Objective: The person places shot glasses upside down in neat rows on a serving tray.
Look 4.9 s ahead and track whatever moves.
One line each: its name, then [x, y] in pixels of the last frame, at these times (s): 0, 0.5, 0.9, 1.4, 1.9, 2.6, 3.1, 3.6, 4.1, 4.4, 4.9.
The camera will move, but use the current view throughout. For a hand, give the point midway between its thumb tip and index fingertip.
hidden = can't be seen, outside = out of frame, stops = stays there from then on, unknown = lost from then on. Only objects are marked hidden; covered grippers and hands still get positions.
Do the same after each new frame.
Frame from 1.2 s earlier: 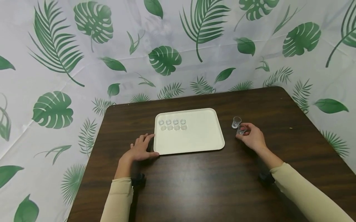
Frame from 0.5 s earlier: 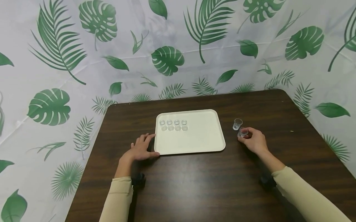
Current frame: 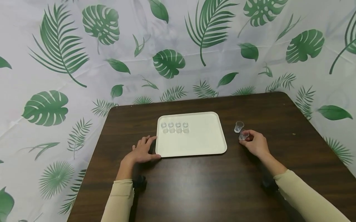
clear shot glass: [244, 136] [243, 135] [233, 131] [223, 125] [211, 125] [199, 127] [194, 128] stops
right hand: [243, 138] [242, 137] [235, 135] [225, 128] [215, 124] [200, 124] [195, 126] [195, 127] [195, 127] [196, 125] [210, 122]

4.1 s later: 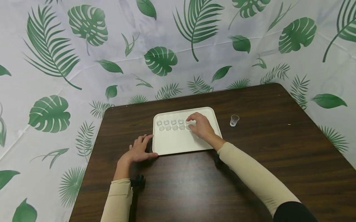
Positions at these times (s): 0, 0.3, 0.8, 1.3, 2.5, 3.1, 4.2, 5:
clear shot glass: [234, 120] [234, 120] [234, 120] [234, 120] [234, 120] [235, 120] [221, 117] [205, 122]
right hand: [190, 123] [191, 122] [204, 118] [242, 114] [235, 122] [236, 123] [223, 116] [206, 120]

